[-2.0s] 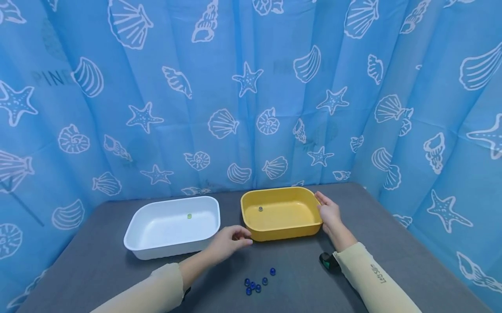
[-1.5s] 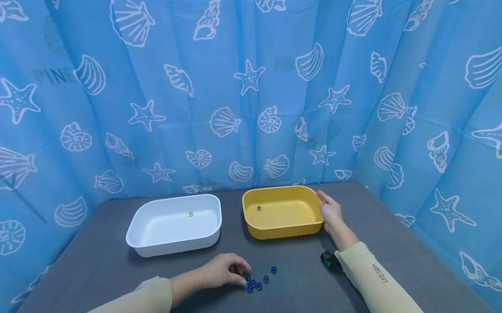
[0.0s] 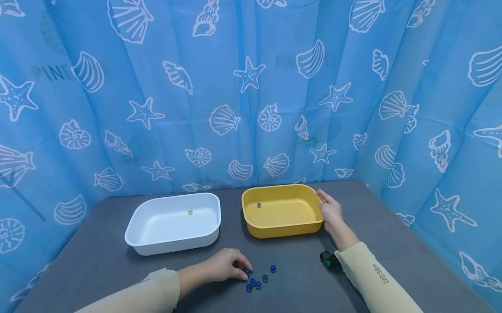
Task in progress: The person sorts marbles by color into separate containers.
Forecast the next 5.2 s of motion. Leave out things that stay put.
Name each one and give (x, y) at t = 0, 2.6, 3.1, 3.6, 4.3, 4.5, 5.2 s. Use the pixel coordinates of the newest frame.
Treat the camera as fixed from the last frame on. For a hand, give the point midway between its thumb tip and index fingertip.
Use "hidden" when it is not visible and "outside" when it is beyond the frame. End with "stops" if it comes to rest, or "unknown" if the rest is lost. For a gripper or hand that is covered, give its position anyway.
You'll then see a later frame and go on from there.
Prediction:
blue glass marble: (248, 272) hidden hidden (268, 216) stops

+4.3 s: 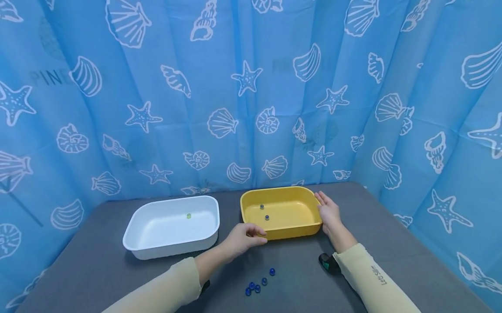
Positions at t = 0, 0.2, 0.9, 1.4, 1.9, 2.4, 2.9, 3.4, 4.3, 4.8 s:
blue glass marble: (272, 272) (272, 272) (272, 272) (272, 271) (271, 267) (269, 252) (269, 227) (267, 209) stops
left hand: (273, 238) (276, 252) (282, 271) (281, 273) (281, 270) (279, 253) (280, 229) (277, 209) (277, 210) unknown

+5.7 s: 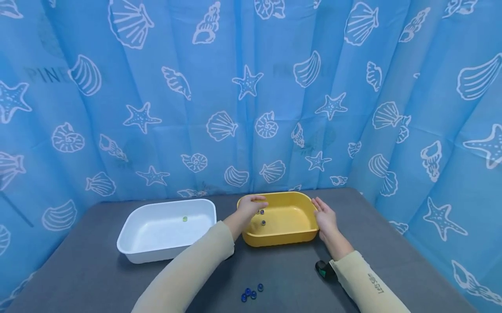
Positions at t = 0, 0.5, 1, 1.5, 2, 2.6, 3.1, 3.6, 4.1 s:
blue glass marble: (244, 298) (244, 298) (244, 298) (244, 298) (244, 297) (245, 296) (246, 279) (248, 241) (254, 216)
left hand: (274, 202) (265, 221) (263, 273) (255, 291) (254, 294) (255, 297) (255, 279) (258, 243) (264, 219)

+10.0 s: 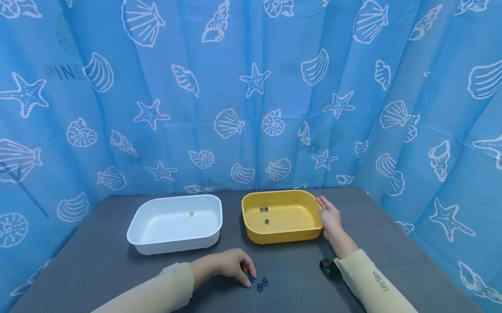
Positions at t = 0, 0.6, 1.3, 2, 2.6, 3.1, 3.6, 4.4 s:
blue glass marble: (251, 279) (252, 273) (262, 232) (273, 211) (275, 217) hidden hidden (258, 214)
left hand: (259, 281) (260, 274) (272, 233) (283, 212) (284, 220) unknown

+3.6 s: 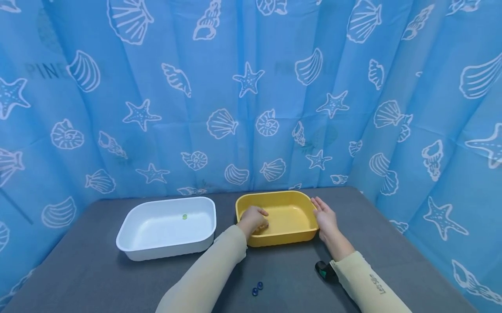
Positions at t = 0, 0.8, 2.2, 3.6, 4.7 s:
blue glass marble: (255, 291) (255, 291) (255, 290) (251, 273) (263, 210)
left hand: (276, 220) (262, 216) (260, 283) (260, 275) (272, 212)

